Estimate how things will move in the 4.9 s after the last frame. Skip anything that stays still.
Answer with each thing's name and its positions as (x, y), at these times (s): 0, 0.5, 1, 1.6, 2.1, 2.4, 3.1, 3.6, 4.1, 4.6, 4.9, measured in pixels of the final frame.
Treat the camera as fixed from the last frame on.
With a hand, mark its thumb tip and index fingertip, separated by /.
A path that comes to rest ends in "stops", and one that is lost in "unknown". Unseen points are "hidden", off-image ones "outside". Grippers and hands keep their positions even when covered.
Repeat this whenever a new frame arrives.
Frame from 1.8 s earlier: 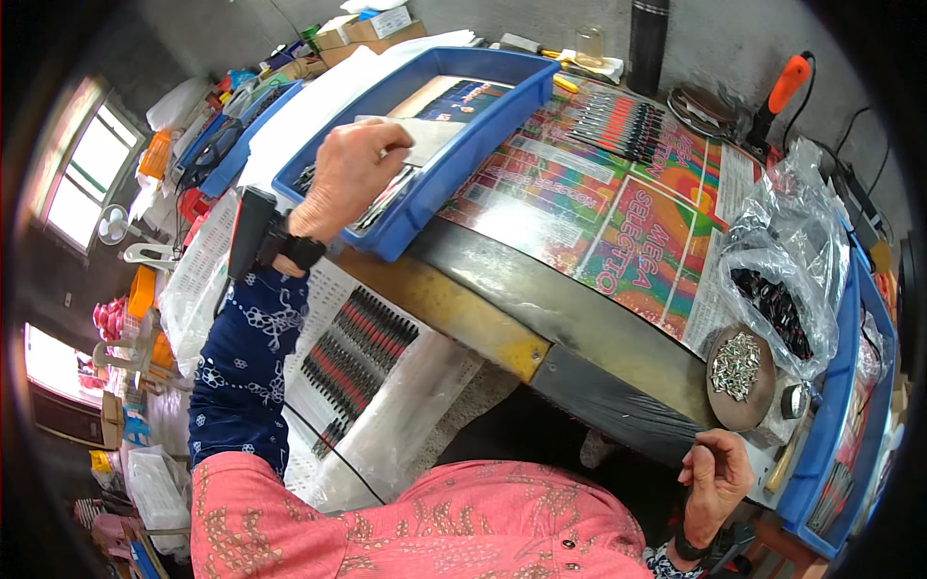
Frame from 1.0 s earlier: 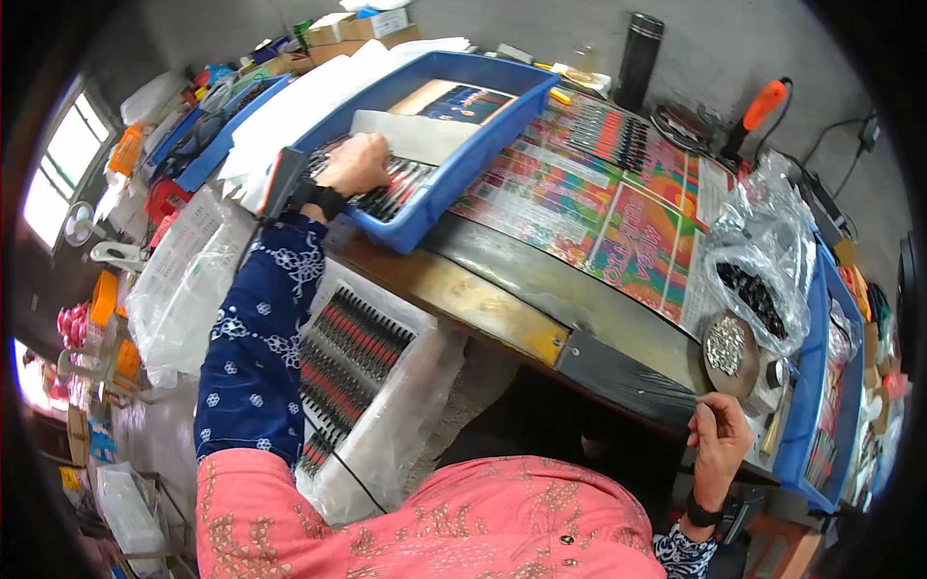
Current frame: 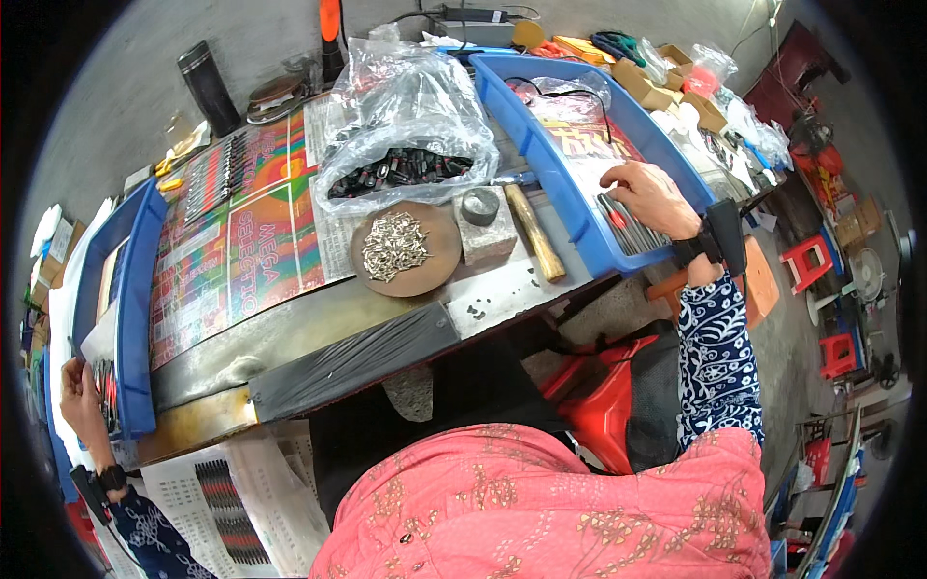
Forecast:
dark metal tweezer blade with red band: hidden (112, 344) (186, 361) (307, 417) (343, 411) (352, 412) (358, 407) (336, 381) (305, 330) (316, 330) (279, 320)
dark metal tweezer blade with red band: hidden hidden (636, 197) (395, 391) (363, 403) (367, 406) (375, 400) (352, 372) (312, 329) (328, 323) (356, 363)
left hand: (82, 365)/(80, 358) (116, 353)/(117, 344) (188, 374)/(185, 360) (314, 412)/(308, 396) (347, 407)/(344, 402) (355, 408)/(352, 406) (358, 402)/(354, 403) (329, 367)/(334, 360) (295, 309)/(297, 301) (308, 307)/(310, 300) (285, 328)/(285, 306)
right hand: (616, 189)/(607, 184) (615, 207)/(610, 184) (628, 178)/(630, 176) (388, 407)/(362, 369) (361, 427)/(330, 366) (363, 428)/(333, 367) (367, 419)/(342, 366) (340, 392)/(317, 336) (299, 347)/(276, 299) (314, 335)/(306, 310) (342, 360)/(334, 339)

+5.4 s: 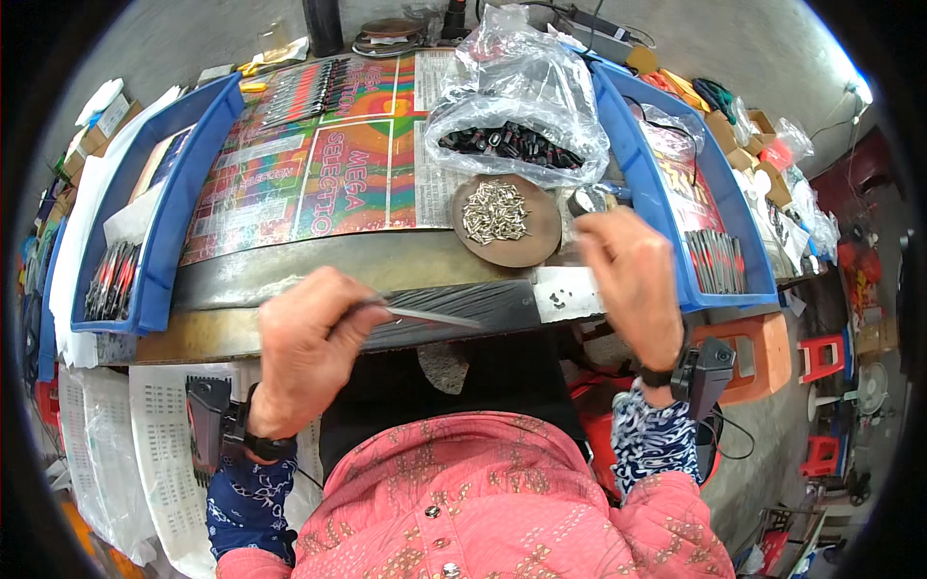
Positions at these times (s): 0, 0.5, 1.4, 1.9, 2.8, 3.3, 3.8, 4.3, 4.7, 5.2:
dark metal tweezer blade with red band: (406, 313) (335, 251) (337, 253) (331, 261) (318, 254) (319, 254) (318, 254) (314, 253) (330, 254) (326, 254)
wooden-handled hammer: (616, 226) (616, 213) (576, 215) (338, 196) (310, 153) (294, 183) (343, 155) (476, 165) (650, 249) (614, 209)
left hand: (383, 314)/(367, 302) (313, 256)/(304, 255) (314, 265)/(311, 255) (316, 265)/(313, 259) (318, 263)/(307, 260) (319, 264)/(307, 262) (320, 264)/(308, 260) (317, 262)/(307, 257) (311, 264)/(302, 262) (306, 264)/(298, 263)
right hand: (583, 237)/(583, 224) (619, 230)/(631, 233) (562, 236)/(565, 198) (341, 178)/(352, 177) (318, 145)/(329, 148) (305, 166)/(315, 165) (347, 142)/(352, 148) (467, 154)/(479, 156) (637, 217)/(656, 225) (617, 210)/(620, 211)

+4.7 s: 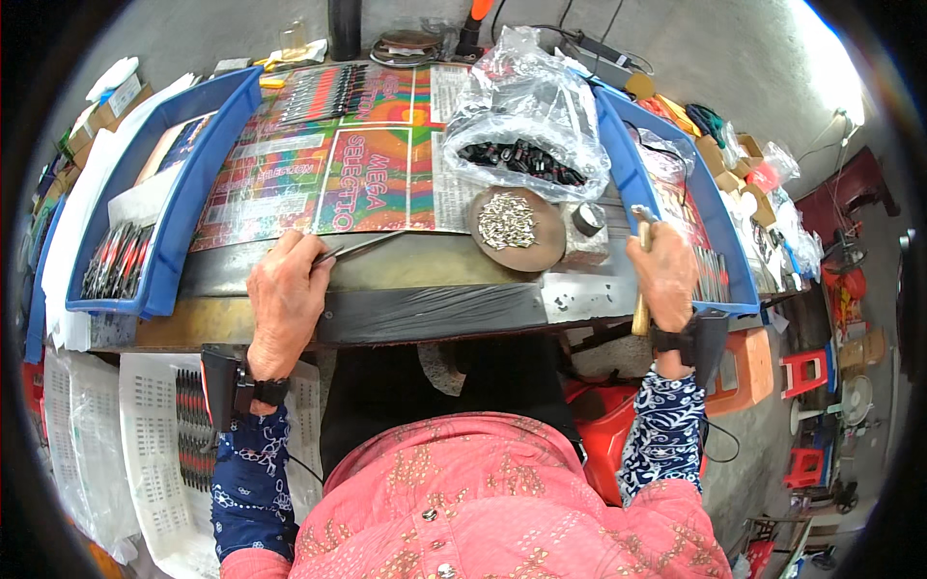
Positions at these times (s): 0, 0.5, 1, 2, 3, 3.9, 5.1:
dark metal tweezer blade with red band: (348, 250) (344, 250) (349, 244) (430, 309) (464, 352) (464, 354) (468, 230)
dark metal tweezer blade with red band: hidden hidden hidden (476, 325) (476, 351) (475, 353) (480, 229)
wooden-handled hammer: (643, 261) (610, 224) (618, 247) stops
left hand: (328, 259)/(320, 256) (323, 258)/(315, 257) (318, 261)/(316, 257) (425, 318)/(426, 315) (462, 340)/(469, 332) (464, 342)/(469, 337) (478, 199)/(480, 192)
right hand: (633, 231)/(649, 239) (612, 226)/(616, 227) (530, 269)/(532, 237) (469, 343)/(467, 328) (465, 370)/(459, 305) (463, 371)/(456, 303) (463, 240)/(450, 180)

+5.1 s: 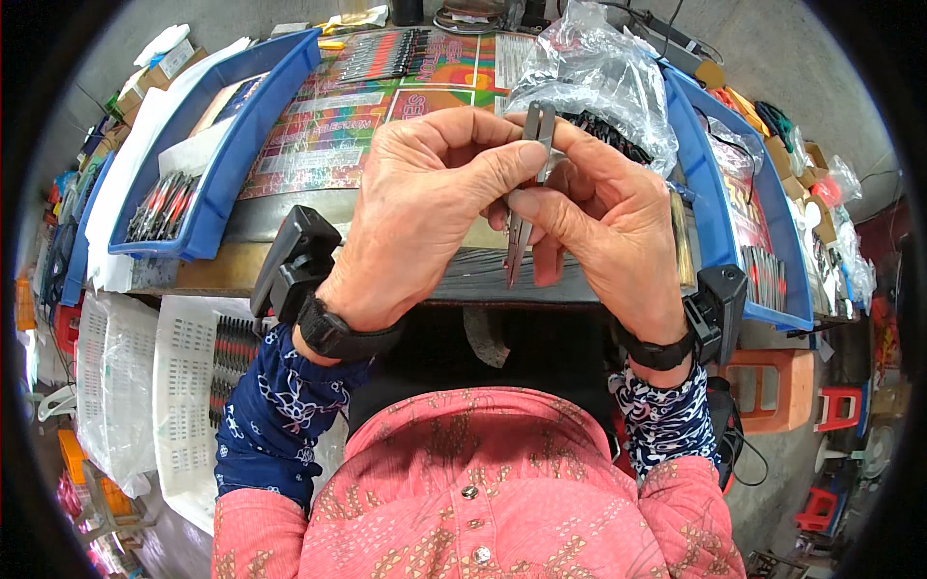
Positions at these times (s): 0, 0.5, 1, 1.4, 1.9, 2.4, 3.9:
dark metal tweezer blade with red band: (523, 185) (529, 174) (518, 208) (506, 310) (505, 254) (489, 238) (515, 296)
dark metal tweezer blade with red band: (536, 185) (542, 176) (530, 210) (514, 313) (511, 259) (493, 246) (516, 305)
left hand: (535, 153)/(539, 149) (546, 144)/(544, 144) (527, 191)/(528, 188) (530, 298)/(528, 281) (519, 264)/(520, 238) (489, 259)/(485, 234) (506, 317)/(511, 288)
right hand: (516, 194)/(507, 133) (525, 185)/(513, 125) (523, 215)/(519, 158) (549, 277)/(540, 256) (537, 250)/(537, 227) (613, 131)/(607, 121) (567, 290)/(565, 267)

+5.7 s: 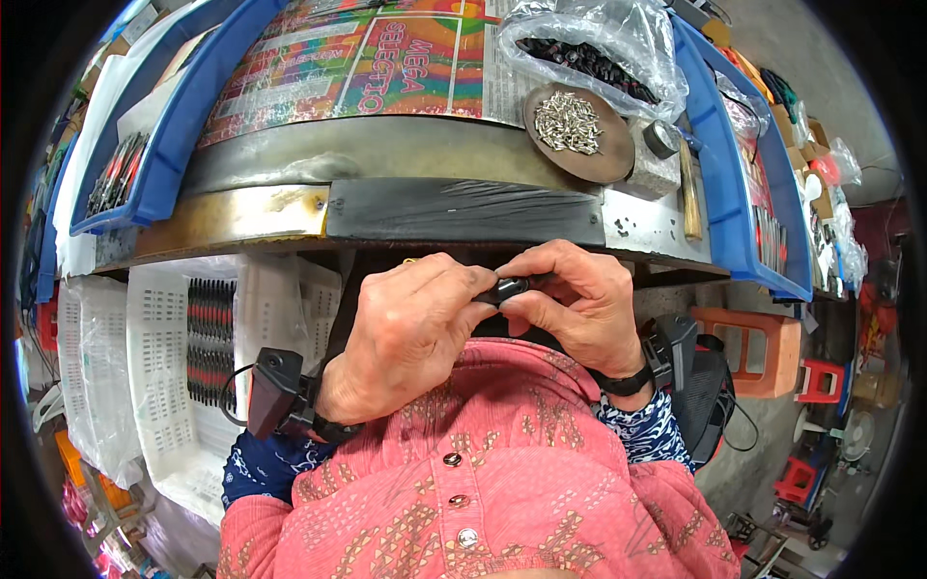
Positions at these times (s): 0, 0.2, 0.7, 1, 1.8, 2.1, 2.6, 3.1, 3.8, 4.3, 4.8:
black plastic handle with red ring: (516, 287) (514, 289) (512, 309) (509, 319) (511, 311) (514, 306) (536, 278) (500, 224) (499, 227) (518, 254) (510, 268)
small silver rivet: hidden hidden hidden hidden hidden hidden hidden hidden hidden (536, 236) (516, 255)
left hand: (483, 306)/(489, 278) (481, 309)/(484, 280) (482, 329)/(484, 303) (481, 334)/(486, 311) (484, 324)/(486, 301) (479, 319)/(484, 299) (499, 290)/(508, 264) (470, 247)/(468, 217) (470, 251)/(470, 220) (482, 275)/(485, 246) (481, 288)/(491, 258)
right hand: (505, 299)/(504, 268) (505, 303)/(500, 276) (509, 319)/(506, 297) (505, 331)/(503, 309) (506, 322)/(506, 295) (511, 314)/(505, 288) (527, 292)/(525, 258) (583, 183)/(594, 152) (572, 181)/(579, 162) (541, 244)/(550, 230) (521, 261)/(529, 248)

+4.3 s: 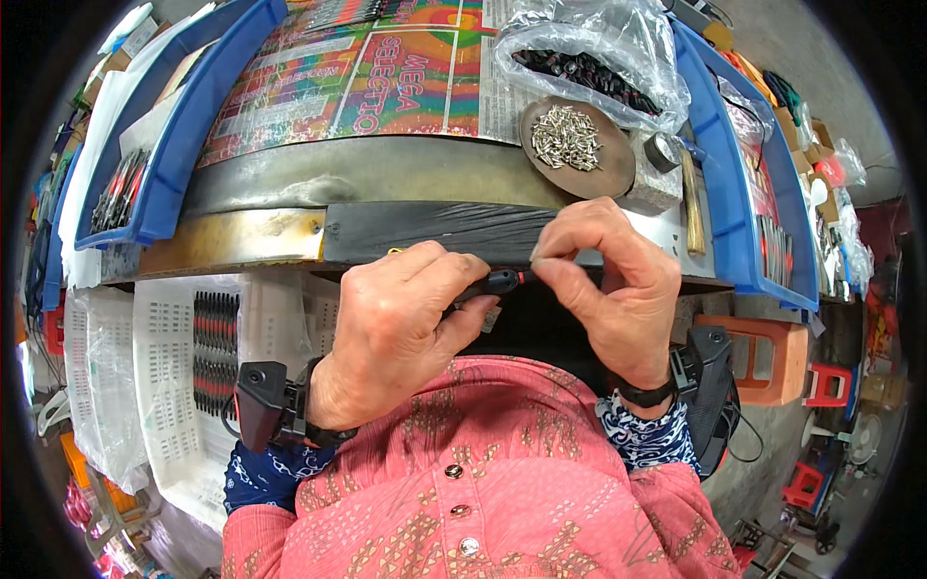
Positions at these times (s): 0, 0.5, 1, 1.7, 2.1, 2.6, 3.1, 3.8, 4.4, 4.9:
black plastic handle with red ring: (514, 278) (506, 293) (497, 292) (507, 277) (512, 274) (506, 278) (531, 246) (493, 229) (504, 255) (507, 272)
small silver rivet: (532, 261) (511, 280) (498, 283) hidden hidden hidden hidden hidden hidden hidden
small silver rivet: hidden hidden hidden hidden hidden hidden hidden hidden (539, 240) (509, 265)
left hand: (478, 299)/(481, 271) (478, 312)/(486, 284) (472, 308)/(482, 283) (478, 291)/(487, 271) (477, 293)/(486, 272) (486, 293)/(486, 275) (491, 273)/(491, 247) (461, 255)/(458, 230) (473, 281)/(464, 258) (473, 292)/(473, 267)
right hand: (537, 269)/(546, 254) (517, 286)/(524, 273) (505, 291)/(519, 278) (512, 271)/(504, 264) (511, 277)/(501, 262) (514, 265)/(505, 268) (556, 231)/(554, 226) (558, 194)/(563, 172) (547, 240)/(556, 228) (513, 276)/(525, 263)

